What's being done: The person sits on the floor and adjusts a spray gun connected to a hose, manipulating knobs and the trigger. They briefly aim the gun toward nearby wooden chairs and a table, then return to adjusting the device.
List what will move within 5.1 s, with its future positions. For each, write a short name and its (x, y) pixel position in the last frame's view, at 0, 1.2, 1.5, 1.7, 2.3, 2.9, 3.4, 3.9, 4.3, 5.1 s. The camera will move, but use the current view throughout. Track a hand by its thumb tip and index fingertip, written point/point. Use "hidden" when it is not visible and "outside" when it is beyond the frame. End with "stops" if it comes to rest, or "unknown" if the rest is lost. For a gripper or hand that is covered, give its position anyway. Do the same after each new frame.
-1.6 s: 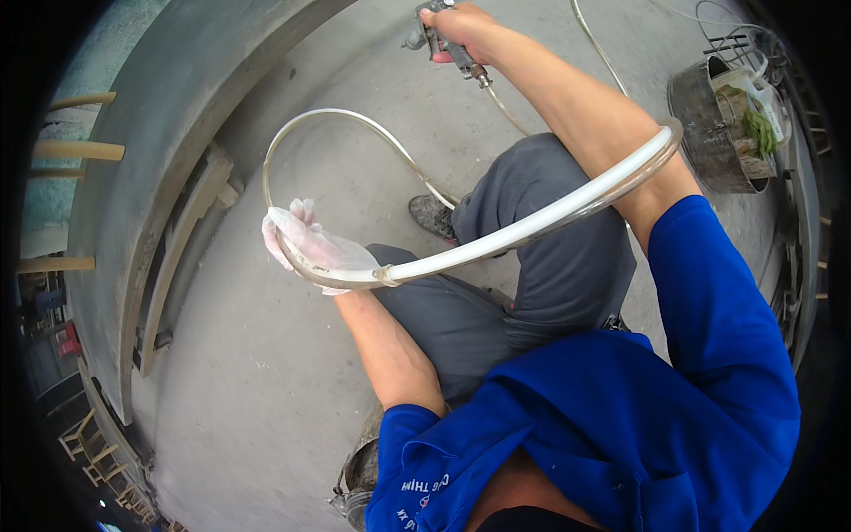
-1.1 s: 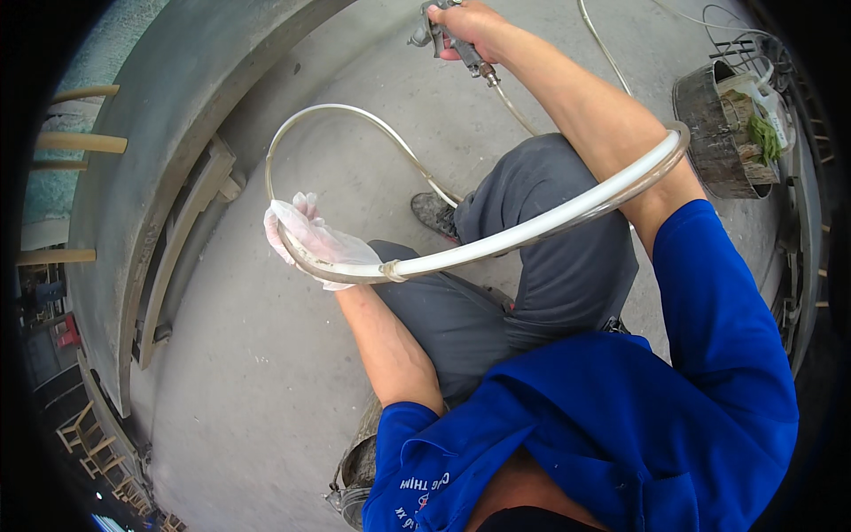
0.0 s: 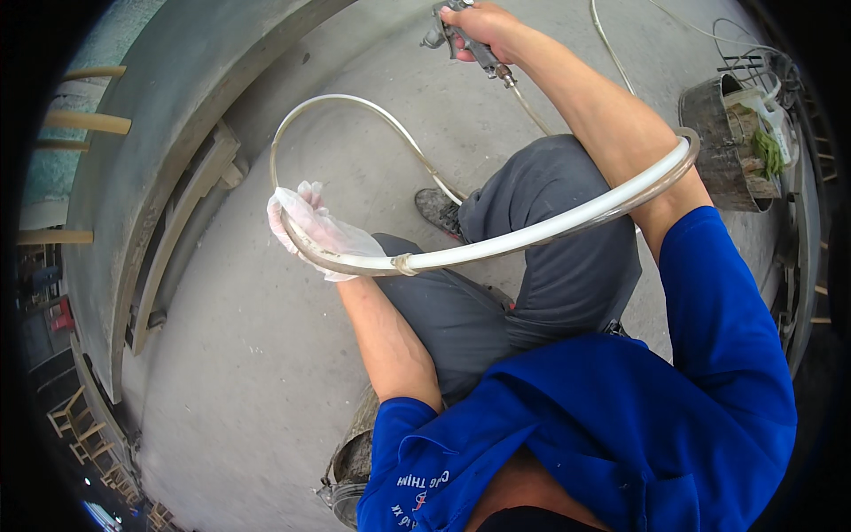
metal spray gun: (465, 40) (400, 1) (408, 4) (411, 12) (421, 20) (420, 25) (422, 25) (422, 25) (426, 22) (424, 11)
white and clear twin hose: (403, 265) (457, 274) (454, 269) (449, 268) (448, 265) (445, 265) (444, 264) (445, 264) (446, 263) (455, 263)
right hand: (438, 14)/(434, 28) (388, 10)/outside (395, 1)/(396, 13) (398, 2)/(403, 16) (406, 8)/(415, 23) (400, 12)/(411, 25) (402, 12)/(412, 26) (401, 10)/(411, 26) outside/(411, 18) outside/(408, 12)

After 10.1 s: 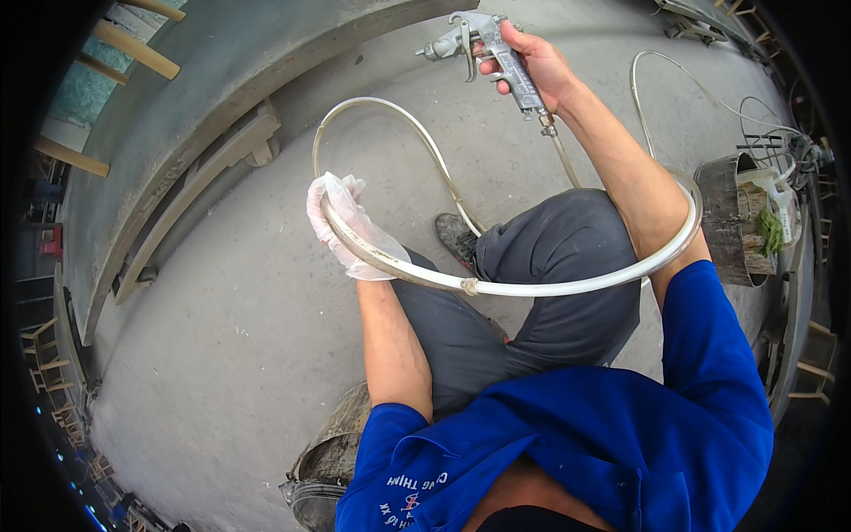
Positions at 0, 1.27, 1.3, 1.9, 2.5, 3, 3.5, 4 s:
metal spray gun: (493, 41) (493, 45) (493, 45) (489, 49) (430, 59) (364, 121) (368, 108) (383, 86)
right hand: (506, 22)/(475, 45) (507, 26)/(478, 48) (507, 26)/(478, 48) (489, 32)/(472, 48) (458, 85)/(426, 55) (415, 138)/(376, 127) (423, 123)/(386, 112) (433, 101)/(399, 92)

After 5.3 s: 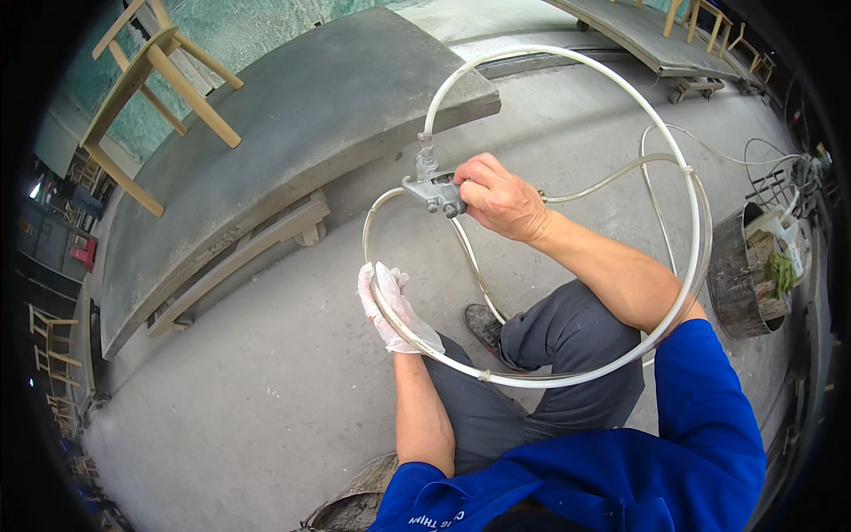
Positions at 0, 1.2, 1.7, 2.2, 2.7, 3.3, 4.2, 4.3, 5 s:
metal spray gun: (436, 190) (446, 182) (447, 180) (441, 185) (430, 199) (477, 166) (504, 137) (502, 136) (444, 171)
white and clear twin hose: (484, 376) (482, 374) (483, 375) (485, 374) (480, 376) (489, 387) (552, 385) (549, 378) (481, 369)
left hand: (383, 275)/(367, 268) (385, 275)/(367, 268) (385, 276)/(367, 268) (384, 276)/(367, 268) (385, 277)/(364, 269) (382, 277)/(370, 268) (422, 273)/(410, 265) (419, 272)/(406, 264) (385, 292)/(375, 264)
right hand: (467, 204)/(469, 197) (466, 201)/(478, 190) (466, 200)/(476, 189) (468, 201)/(472, 196) (459, 212)/(458, 209) (473, 176)/(482, 168) (518, 129)/(504, 138) (517, 129)/(504, 138) (453, 181)/(455, 177)

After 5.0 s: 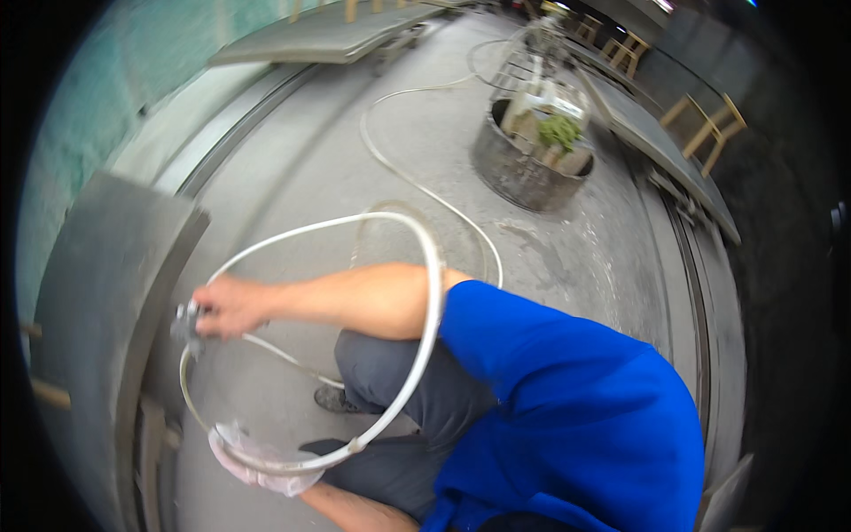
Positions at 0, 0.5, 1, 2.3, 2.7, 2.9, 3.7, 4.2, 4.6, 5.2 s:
metal spray gun: (190, 323) (194, 327) (187, 299) (207, 259) (206, 262) (207, 258) (225, 311) (218, 310) stops
white and clear twin hose: (356, 444) (332, 440) (383, 430) (398, 404) (398, 396) (398, 391) (378, 399) (368, 382) (364, 387) (361, 386)
left hand: (235, 454)/(213, 435) (229, 439)/(216, 422) (243, 429)/(221, 428) (240, 416)/(231, 413) (239, 413)/(229, 412) (242, 411)/(229, 411) (232, 396)/(221, 385) (230, 390)/(219, 379) (229, 399)/(228, 391) (226, 395)/(217, 383)
right hand: (201, 327)/(202, 320) (201, 335)/(204, 324) (195, 288)/(194, 291) (221, 233)/(211, 255) (222, 236)/(212, 263) (221, 233)/(212, 263) (215, 277)/(233, 324) (204, 275)/(225, 321) stops

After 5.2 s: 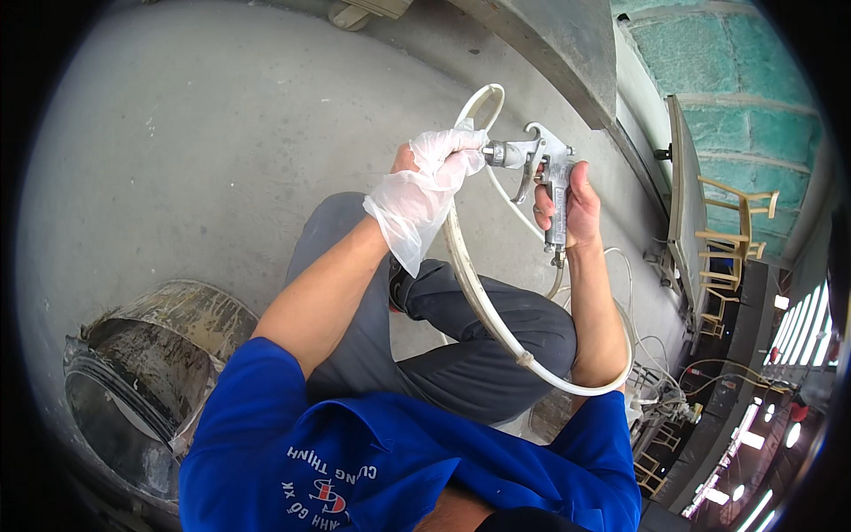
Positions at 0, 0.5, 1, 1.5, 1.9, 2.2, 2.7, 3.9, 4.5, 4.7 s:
metal spray gun: (549, 160) (548, 161) (549, 159) (573, 161) (561, 162) (557, 161) (556, 162) (570, 160) stops
white and clear twin hose: (495, 323) (495, 321) (498, 320) (499, 316) (501, 319) (504, 318) (505, 318) (510, 312) (518, 305) (531, 300)
left hand: (472, 152)/(484, 143) (472, 157)/(480, 146) (474, 156)/(480, 147) (470, 149)/(480, 138) (483, 156)/(494, 140) (480, 163)/(494, 146) (480, 165)/(486, 155) (471, 126)/(488, 133) (431, 126)/(474, 123) (411, 128)/(455, 128)
right hand: (588, 160)/(536, 165) (587, 160)/(535, 166) (587, 160)/(534, 166) (616, 169)/(567, 166) (606, 166)/(553, 169) (600, 163)/(544, 170) (595, 161)/(542, 168) (614, 165)/(562, 167) (610, 168)/(553, 170) (609, 169)/(553, 172)

